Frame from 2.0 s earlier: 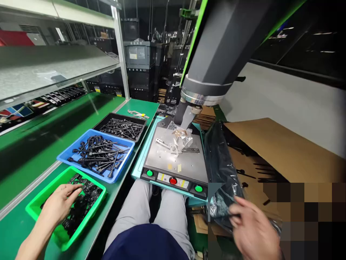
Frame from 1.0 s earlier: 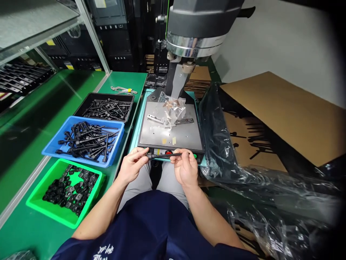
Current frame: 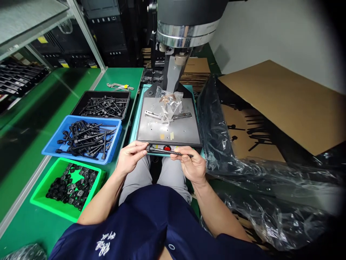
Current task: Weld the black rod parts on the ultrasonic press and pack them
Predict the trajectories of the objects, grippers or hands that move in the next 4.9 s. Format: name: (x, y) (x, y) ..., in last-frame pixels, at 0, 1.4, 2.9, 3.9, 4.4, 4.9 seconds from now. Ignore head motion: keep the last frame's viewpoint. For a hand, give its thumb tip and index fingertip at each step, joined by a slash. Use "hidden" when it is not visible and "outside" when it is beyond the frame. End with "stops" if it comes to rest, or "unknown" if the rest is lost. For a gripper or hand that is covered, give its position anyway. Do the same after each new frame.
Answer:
black plastic rod: (169, 152) (171, 109) (170, 102) stops
clear plastic film: (169, 104) (156, 118) (164, 106) (167, 104) stops
left hand: (147, 153)/(147, 146) (148, 123)/(147, 118) (170, 114)/(167, 98) (166, 111)/(169, 104) (164, 113)/(165, 110) (161, 114)/(161, 113)
right hand: (184, 155)/(180, 152) (171, 109)/(171, 105) (180, 92)/(175, 94) (178, 96)/(180, 97) (176, 96)/(179, 98) (176, 96)/(177, 98)

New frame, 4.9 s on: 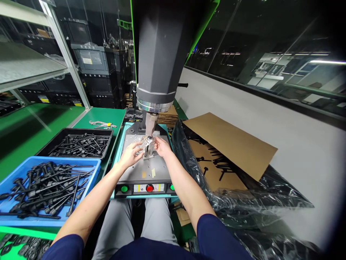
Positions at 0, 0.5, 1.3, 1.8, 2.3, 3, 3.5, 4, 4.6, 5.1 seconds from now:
clear plastic film: (148, 144) (147, 144) (145, 143) (146, 142) (144, 143) (144, 143) (144, 143) (144, 143) (132, 156) (136, 150)
left hand: (143, 152)/(143, 151) (142, 153)/(140, 154) (145, 154)/(143, 156) (147, 152)/(145, 155) (120, 186)/(112, 178) (124, 187)/(117, 179) (124, 188)/(117, 179) (130, 171)/(123, 163) (127, 158)/(124, 151) (128, 149)/(124, 143)
right hand: (155, 136)/(155, 138) (158, 135)/(155, 140) (157, 137)/(157, 138) (162, 135)/(159, 139) (174, 183)/(178, 173) (174, 187)/(182, 178) (174, 187)/(182, 178) (178, 178)/(180, 174) (153, 149)/(152, 145) (150, 139)/(149, 136)

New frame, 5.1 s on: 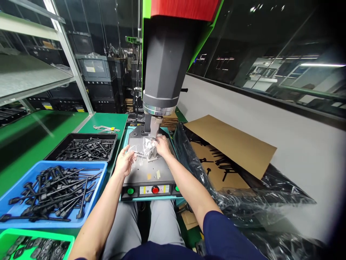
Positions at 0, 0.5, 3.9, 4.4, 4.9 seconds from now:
black plastic rod: (153, 143) (165, 159) hidden hidden hidden
clear plastic film: (142, 152) (154, 147) stops
left hand: (134, 151)/(129, 145) (136, 161)/(128, 152) unknown
right hand: (154, 141)/(153, 138) (161, 161)/(160, 157) unknown

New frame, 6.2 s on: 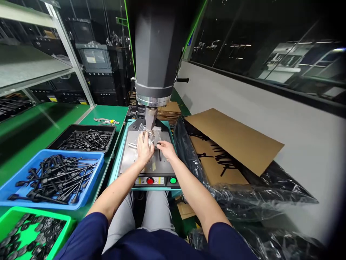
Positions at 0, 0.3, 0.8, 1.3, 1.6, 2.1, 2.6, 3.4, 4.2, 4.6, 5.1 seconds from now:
black plastic rod: (159, 152) (154, 141) (150, 138) stops
left hand: (153, 144)/(148, 134) (146, 140)/(148, 131) (144, 137)/(145, 129) (143, 139)/(146, 130) (139, 142)/(146, 133) (142, 144)/(144, 137) (145, 150)/(141, 140) (139, 148)/(138, 141) (125, 183)/(120, 175) stops
right hand: (156, 144)/(157, 142) (151, 140)/(151, 136) (147, 134)/(149, 131) (153, 132)/(152, 129) (161, 129)/(161, 128) (162, 132)/(160, 134) (164, 143)/(165, 137) (162, 142)/(160, 137) (175, 181)/(183, 172) stops

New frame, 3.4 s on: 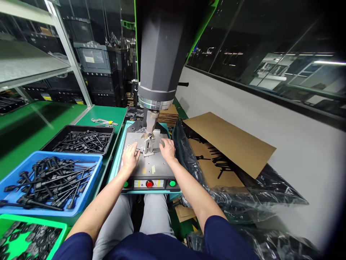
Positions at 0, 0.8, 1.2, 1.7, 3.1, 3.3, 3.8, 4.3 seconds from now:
black plastic rod: (148, 142) (148, 142) (148, 142) (148, 142) (148, 142) (150, 140) (152, 146) (143, 162)
left hand: (139, 150)/(138, 143) (123, 186)/(118, 178) (124, 183)/(118, 178) (124, 184)/(117, 177) (145, 145)/(144, 139) (143, 141)/(145, 141) (142, 142)/(145, 141) (143, 173)/(146, 171)
right hand: (162, 144)/(160, 139) (174, 184)/(182, 174) (174, 183)/(182, 174) (174, 183)/(182, 174) (154, 144)/(152, 141) (151, 138)/(151, 133) (154, 140)/(153, 139) (145, 154)/(144, 150)

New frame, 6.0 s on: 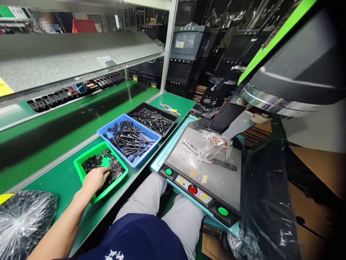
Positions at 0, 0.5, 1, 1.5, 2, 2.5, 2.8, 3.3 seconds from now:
black plastic rod: hidden hidden (212, 217) (194, 194) (195, 194) (199, 193) (204, 187) (220, 165)
small black cap: hidden (155, 183) (188, 179) (190, 182) (192, 184) (195, 183) (203, 181) (224, 155)
left hand: (107, 172)/(110, 170) (157, 186)/(160, 182) (190, 184)/(189, 177) (189, 181)/(189, 178) (191, 182)/(190, 179) (195, 185)/(196, 178) (201, 185)/(204, 180) (211, 164)/(217, 155)

